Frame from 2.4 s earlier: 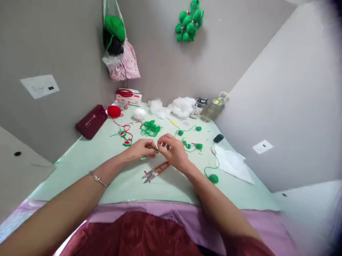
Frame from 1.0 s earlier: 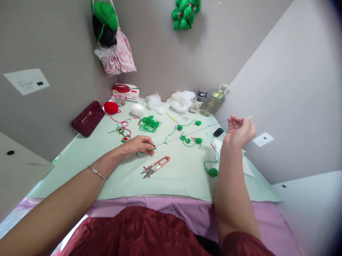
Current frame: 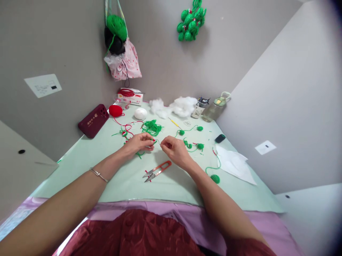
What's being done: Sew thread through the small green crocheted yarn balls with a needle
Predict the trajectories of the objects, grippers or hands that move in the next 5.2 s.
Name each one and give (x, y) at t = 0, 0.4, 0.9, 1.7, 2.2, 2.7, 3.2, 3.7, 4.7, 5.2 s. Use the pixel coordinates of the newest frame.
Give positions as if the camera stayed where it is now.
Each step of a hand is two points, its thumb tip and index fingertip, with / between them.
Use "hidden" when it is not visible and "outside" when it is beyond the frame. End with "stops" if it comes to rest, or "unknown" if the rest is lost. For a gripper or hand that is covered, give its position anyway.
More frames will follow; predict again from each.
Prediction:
sewing needle with green thread: (161, 144) (159, 144) (161, 141) (203, 121) (194, 124) (186, 127) (160, 140) (164, 137) (161, 141) (161, 142)
left hand: (158, 142)/(153, 141) (156, 146)/(156, 145) (157, 141)/(159, 141) (161, 148)/(158, 146) (158, 147)/(156, 146) (157, 139)/(154, 139) (157, 138)/(158, 141) (157, 137)/(154, 140) stops
right hand: (164, 146)/(163, 149) (161, 147)/(160, 149) (164, 139)/(163, 142) (204, 121)/(207, 124) unknown

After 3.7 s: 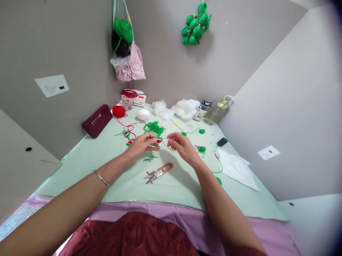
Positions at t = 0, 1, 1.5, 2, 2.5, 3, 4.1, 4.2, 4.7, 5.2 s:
small green, white and red crocheted piece: (159, 142) (158, 143) (159, 144) (161, 143) (161, 145) (161, 145) (160, 149) (159, 149) (157, 143) (157, 141)
sewing needle with green thread: (167, 139) (164, 143) (163, 144) (164, 143) (165, 144) (164, 145) (160, 146) (160, 146) (215, 140) (188, 141)
left hand: (160, 139)/(156, 141) (160, 140)/(155, 142) (161, 141)/(157, 142) (161, 142)/(158, 142) (162, 144)/(159, 144) (161, 144)/(158, 145) (164, 147)/(158, 148) (164, 148)/(158, 149) (160, 143)/(153, 142) (160, 143)/(155, 140)
right hand: (168, 140)/(167, 140) (167, 143)/(164, 147) (167, 144)/(164, 148) (166, 144)/(164, 146) (166, 144)/(166, 147) (165, 144)/(166, 143) (162, 146)/(161, 149) (161, 146)/(161, 150) (217, 136)/(215, 142) unknown

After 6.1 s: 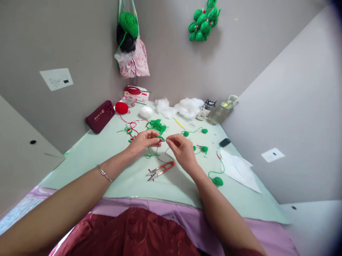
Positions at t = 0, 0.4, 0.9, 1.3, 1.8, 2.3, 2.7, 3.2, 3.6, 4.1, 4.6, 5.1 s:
small green, white and red crocheted piece: (161, 139) (160, 140) (161, 142) (162, 142) (167, 148) (165, 146) (164, 144) (164, 143) (158, 150) (158, 149) (149, 148) (155, 145)
sewing needle with green thread: (166, 139) (164, 143) (163, 142) (165, 141) (184, 132) (211, 130) (229, 128) (173, 136) (171, 138) (162, 140) (152, 150) (158, 145)
left hand: (162, 139)/(159, 137) (162, 140)/(158, 137) (163, 144)/(159, 141) (164, 144)/(162, 142) (167, 149)/(165, 146) (166, 146)/(163, 144) (165, 144)/(163, 142) (163, 139)/(161, 139) (162, 141)/(160, 139) (160, 136)/(159, 132) (154, 128)/(154, 124) (154, 127)/(153, 125)
right hand: (167, 141)/(166, 143) (165, 145)/(164, 149) (163, 144)/(164, 148) (166, 140)/(165, 142) (184, 129)/(186, 133) unknown

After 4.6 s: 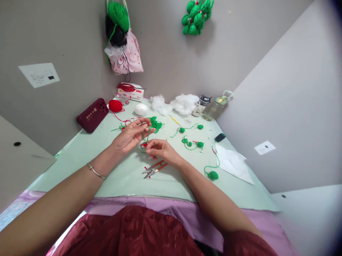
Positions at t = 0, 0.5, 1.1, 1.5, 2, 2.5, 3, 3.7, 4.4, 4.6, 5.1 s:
small green, white and red crocheted piece: (144, 146) (150, 142) (157, 136) (155, 138) (157, 136) (156, 132) (158, 136) stops
sewing needle with green thread: (148, 147) (153, 143) (161, 135) (158, 141) (158, 142) (163, 133) (162, 136) stops
left hand: (148, 125)/(148, 121) (148, 124)/(148, 122) (156, 129)/(153, 143) (158, 132)/(153, 146) (158, 135)/(154, 141) (156, 133)/(153, 138) (158, 138)/(157, 140) (159, 139)/(157, 139) stops
right hand: (146, 152)/(150, 151) (154, 143)/(156, 143) (161, 136)/(163, 138) (157, 143)/(159, 144) (158, 145)/(158, 147) (167, 135)/(163, 135) (167, 137)/(162, 139) (165, 139)/(163, 140) (166, 139)/(162, 140) (166, 139)/(162, 141) (162, 138)/(164, 141)

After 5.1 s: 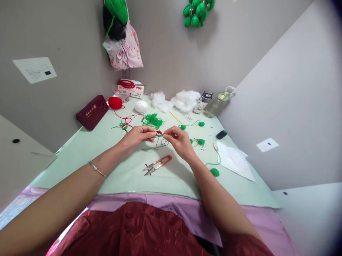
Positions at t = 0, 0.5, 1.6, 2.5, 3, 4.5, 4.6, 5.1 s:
sewing needle with green thread: (162, 134) (162, 135) (212, 117) (163, 135) (162, 137) (161, 135) stops
right hand: (163, 135)/(165, 138) (161, 136)/(164, 138) (220, 116)/(219, 117) (165, 137)/(162, 140) (163, 137)/(163, 139) (160, 136)/(160, 139) (160, 136)/(160, 139) (160, 138)/(159, 134)

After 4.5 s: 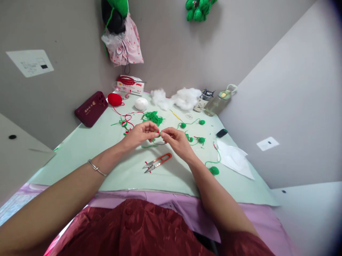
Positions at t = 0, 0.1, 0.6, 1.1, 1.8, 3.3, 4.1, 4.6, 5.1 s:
small green, white and red crocheted piece: (158, 134) (159, 134) (158, 134) (158, 132) (156, 131) (156, 134) (158, 135) (159, 137) (161, 141)
sewing needle with green thread: (161, 133) (161, 134) (160, 132) (162, 132) (160, 130) (244, 117) (165, 135) (165, 137) (165, 140)
left hand: (161, 134)/(158, 132) (161, 134)/(158, 132) (159, 132)/(158, 134) (160, 131)/(158, 133) (158, 129)/(158, 132) (159, 135)/(152, 132) (159, 135)/(156, 133) (160, 137)/(159, 135) (161, 142)/(161, 140)
right hand: (160, 133)/(160, 136) (160, 133)/(160, 136) (160, 136)/(159, 132) (161, 136)/(161, 134) (166, 136)/(159, 132) (241, 113)/(242, 119) (168, 135)/(165, 139) (168, 136)/(165, 139) (166, 140)/(164, 142)

